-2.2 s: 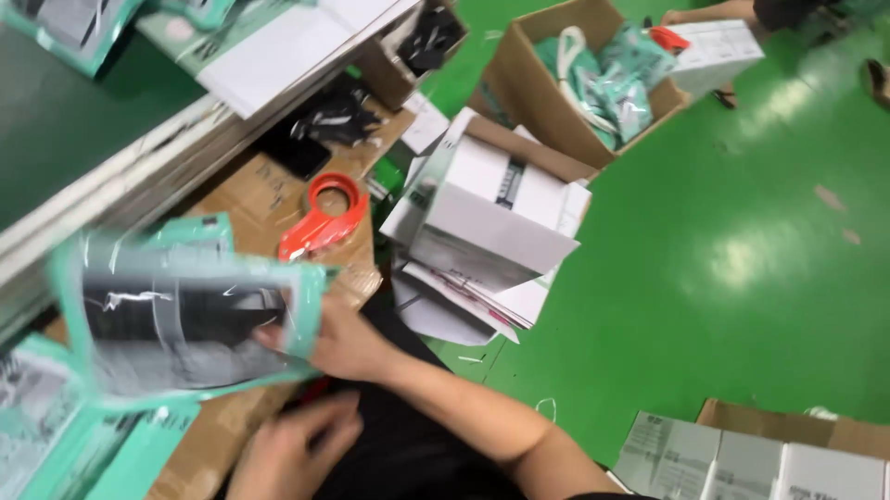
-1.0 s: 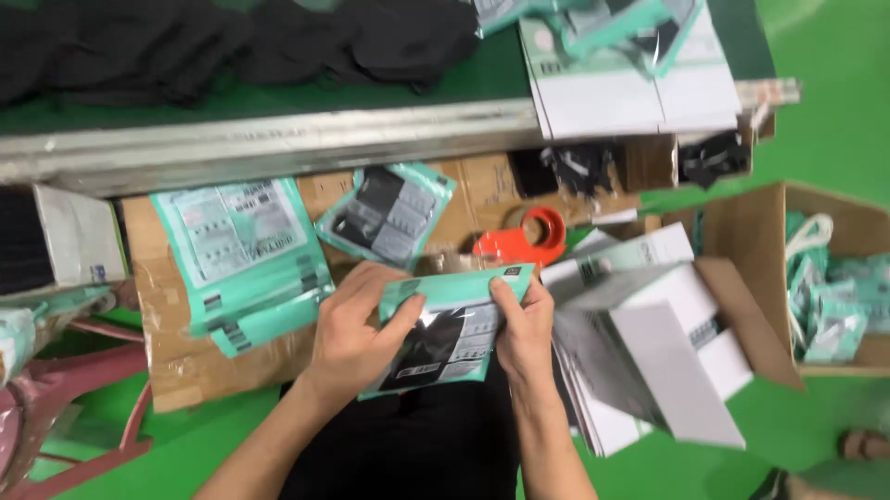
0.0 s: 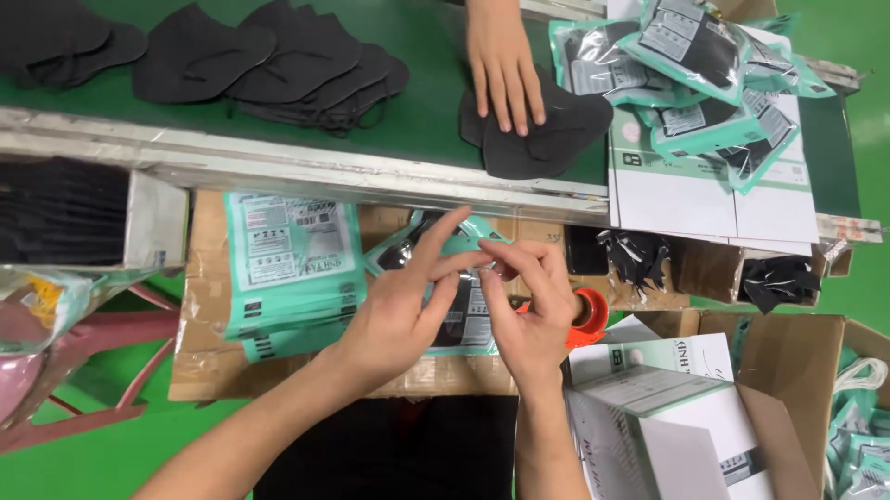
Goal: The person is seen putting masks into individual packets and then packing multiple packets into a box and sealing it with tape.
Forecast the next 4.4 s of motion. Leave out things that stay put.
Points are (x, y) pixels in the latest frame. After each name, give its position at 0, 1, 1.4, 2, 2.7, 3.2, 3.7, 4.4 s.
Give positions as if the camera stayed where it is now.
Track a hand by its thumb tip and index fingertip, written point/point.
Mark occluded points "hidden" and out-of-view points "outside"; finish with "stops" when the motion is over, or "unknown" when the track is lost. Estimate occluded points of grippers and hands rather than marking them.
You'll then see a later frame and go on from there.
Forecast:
teal mask packet: (293, 250) (293, 250) (293, 250) (293, 250) (293, 250) (293, 250) (313, 214) (421, 228)
stack of black masks: (271, 62) (298, 13) outside (458, 77) (458, 339) (402, 324) (467, 268) (419, 304)
left hand: (455, 277)/(460, 209) (412, 287)/(420, 253) (217, 25)/outside (397, 115)/(413, 90) (445, 370)/(438, 300) (399, 356)/(372, 287) (325, 259)/(324, 246) (390, 295)/(388, 301)
right hand: (486, 270)/(492, 244) (540, 343)/(545, 342) (531, 350)/(537, 336) (513, 300)/(545, 265) (439, 360)/(514, 299) (403, 357)/(425, 300) (490, 275)/(495, 255) (447, 318)/(466, 303)

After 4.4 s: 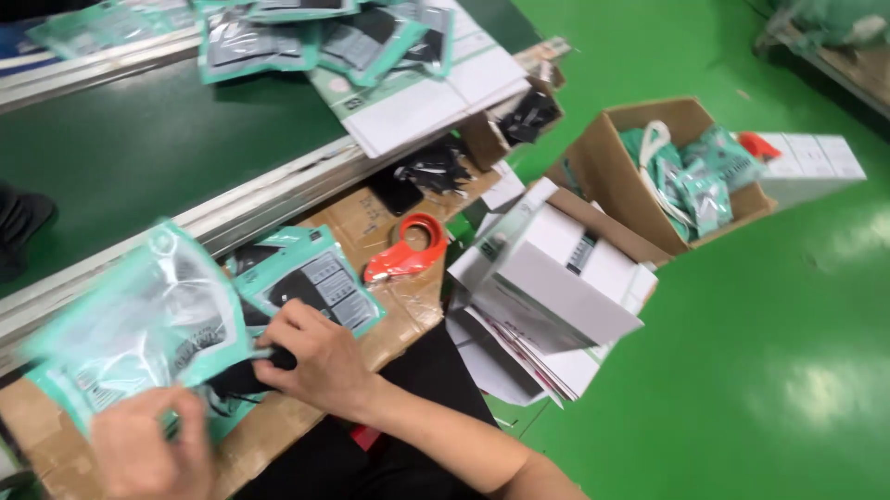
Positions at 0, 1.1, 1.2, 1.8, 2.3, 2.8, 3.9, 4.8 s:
teal mask packet: (146, 319) (298, 357) (310, 403) (338, 393) (311, 310) (243, 294) stops
teal mask packet: hidden (102, 397) (102, 397) (102, 397) (102, 397) (102, 397) (102, 397) (90, 380)
stack of black masks: (248, 375) (296, 367) hidden hidden hidden hidden hidden hidden
stack of black masks: hidden hidden hidden outside outside outside (263, 407) (177, 411)
right hand: (260, 365)/(266, 340) (360, 367)/(353, 337) (357, 399)/(355, 374) (400, 338)/(394, 327) (360, 308)/(368, 274) (334, 295)/(334, 254) (272, 433)/(257, 354) (194, 390)/(192, 356)

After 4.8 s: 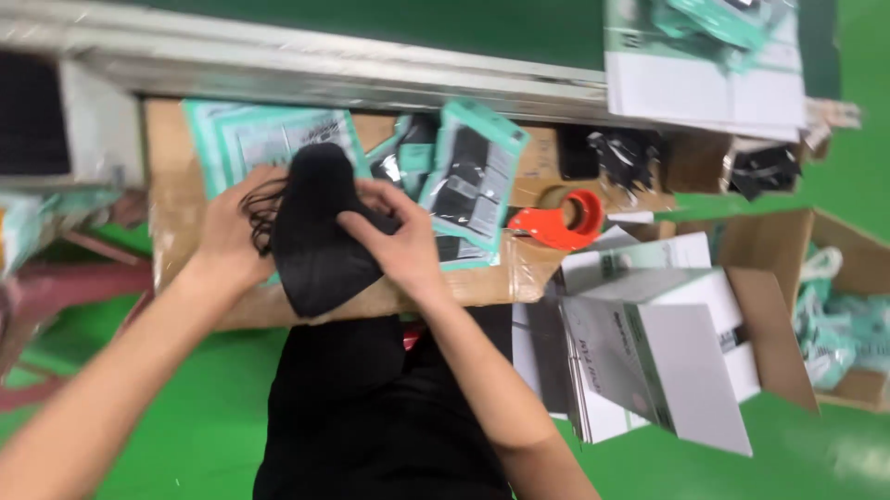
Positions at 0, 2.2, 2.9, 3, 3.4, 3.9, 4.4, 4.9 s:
teal mask packet: (466, 247) hidden hidden hidden hidden hidden (466, 291) (484, 316)
teal mask packet: (398, 160) hidden hidden hidden hidden hidden (457, 239) (403, 198)
teal mask packet: (473, 174) (473, 174) (473, 174) (473, 174) (473, 174) (468, 221) (465, 257) (443, 234)
teal mask packet: (271, 146) (585, 355) (403, 328) (400, 308) (456, 249) (397, 276) (459, 212) (530, 218)
right hand: (345, 221)/(358, 188) (602, 345)/(624, 326) (546, 321)/(558, 301) (521, 316)/(553, 287) (497, 255)/(506, 230) (425, 259)/(448, 231) (471, 201)/(505, 170) (551, 211)/(572, 190)

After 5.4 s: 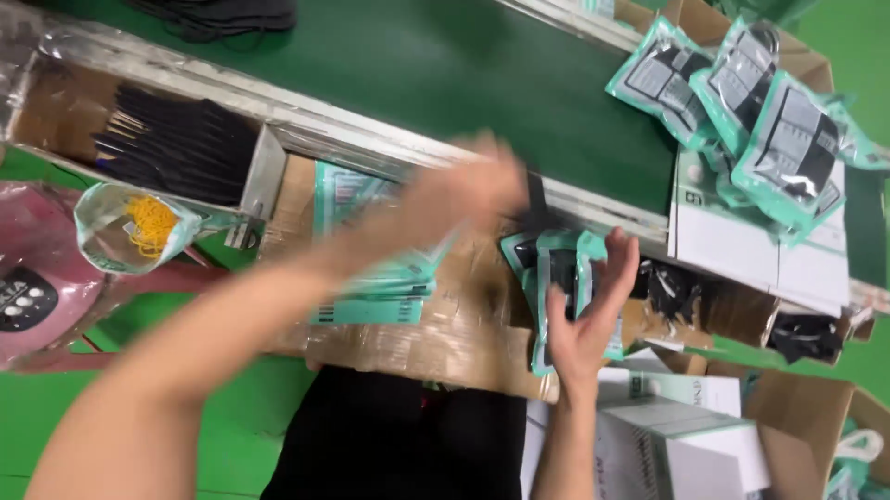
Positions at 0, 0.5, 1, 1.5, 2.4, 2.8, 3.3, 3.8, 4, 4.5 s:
teal mask packet: (403, 243) (403, 243) (386, 206) (368, 233) (427, 220) (476, 334) (504, 377) (532, 302) (492, 285) (513, 275)
stack of black masks: (521, 201) (466, 345) (503, 315) (427, 292) (464, 294) (476, 338) hidden hidden hidden hidden
stack of black masks: hidden hidden (407, 79) (407, 79) (407, 79) (407, 79) (407, 79) (407, 79) (407, 79) (430, 69)
left hand: (495, 188)/(516, 171) (453, 367)/(450, 284) (374, 263)/(388, 249) (387, 271)/(394, 258) (436, 307)/(428, 294) (489, 420)/(492, 398) (458, 336)/(458, 331) (479, 278)/(472, 252) (412, 169)/(430, 123) (422, 98)/(440, 63)
right hand: (555, 273)/(608, 234) (446, 361)/(487, 308) (520, 328)/(535, 304) (448, 274)/(455, 257) (488, 330)/(499, 308) (504, 368)/(508, 360) (567, 349)/(569, 340) (514, 306)/(555, 286) (451, 330)/(468, 287) (487, 325)/(489, 281)

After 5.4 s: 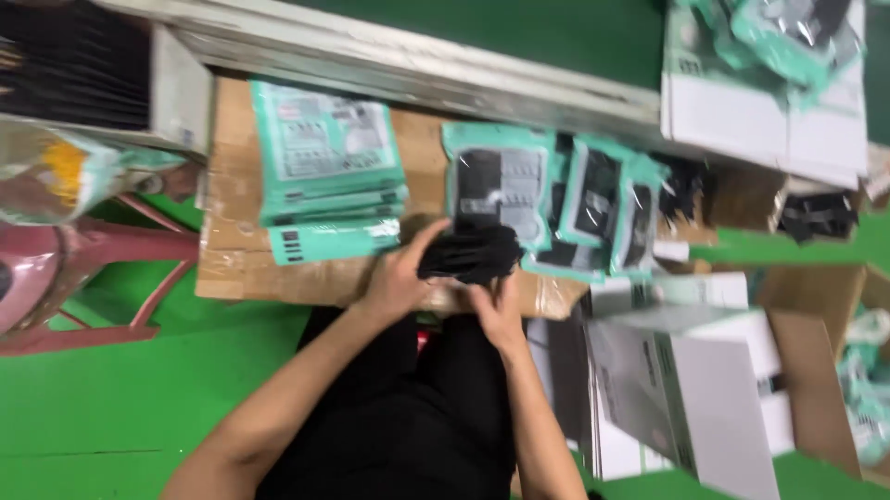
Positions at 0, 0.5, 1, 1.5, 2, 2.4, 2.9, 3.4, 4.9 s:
teal mask packet: (327, 142) (326, 130) (402, 188) (438, 196) (465, 243) (496, 290) (489, 302) (500, 266) (574, 195)
stack of black masks: (470, 253) (473, 212) (430, 266) (480, 252) (466, 246) hidden hidden hidden hidden
stack of black masks: outside outside outside outside outside outside outside outside (424, 285)
left hand: (454, 278)/(434, 208) (348, 183)/(348, 177) (390, 223)/(398, 211) (447, 262)/(441, 236) (495, 349)/(503, 328) (454, 263)/(458, 247) (459, 272)/(459, 265) (484, 240)/(483, 220) (453, 301)/(423, 213)
right hand: (463, 280)/(476, 246) (511, 198)/(506, 174) (449, 237)/(450, 229) (488, 252)/(508, 231) (501, 276)/(507, 272) (564, 273)/(590, 247) (550, 267)/(545, 260) (514, 278)/(525, 249) (464, 279)/(514, 219)

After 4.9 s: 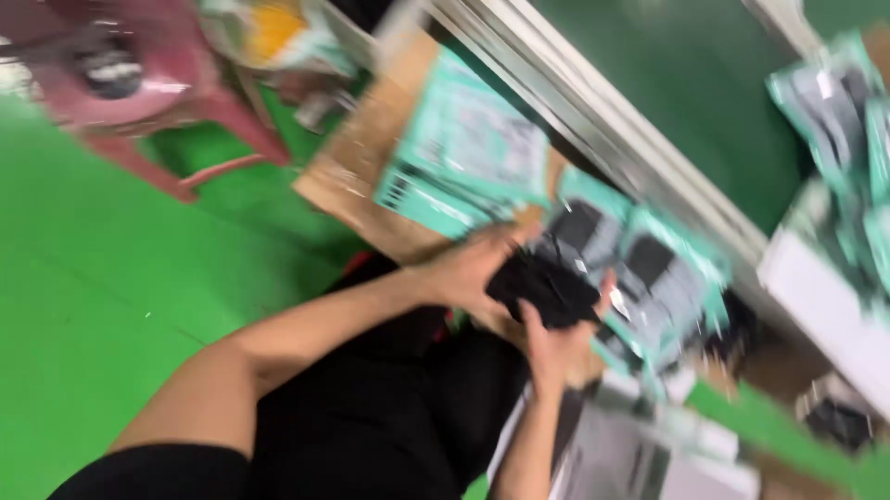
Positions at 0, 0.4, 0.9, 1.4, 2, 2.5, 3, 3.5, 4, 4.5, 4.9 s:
teal mask packet: (480, 139) (480, 139) (493, 162) (495, 174) (570, 188) (563, 208) (558, 287) (531, 321) (535, 298) (641, 270) (641, 270)
stack of black masks: (545, 289) (597, 286) (589, 248) (570, 250) (618, 266) (655, 215) hidden hidden hidden hidden hidden
left hand: (515, 317)/(535, 230) (518, 270)/(544, 212) (492, 224)/(490, 220) (495, 220)/(505, 206) (540, 243)/(528, 189) (545, 348)/(553, 334) (557, 253)/(568, 241) (543, 254)/(542, 251) (565, 268)/(563, 263) outside (633, 13)/outside
right hand: (518, 305)/(588, 276) (577, 301)/(598, 284) (597, 254)/(591, 241) (551, 244)/(556, 231) (568, 267)/(590, 256) (563, 288)/(559, 290) (627, 311)/(665, 302) (626, 307)/(620, 304) (593, 296)/(591, 307) (666, 308)/(736, 311) (628, 294)/(678, 274)

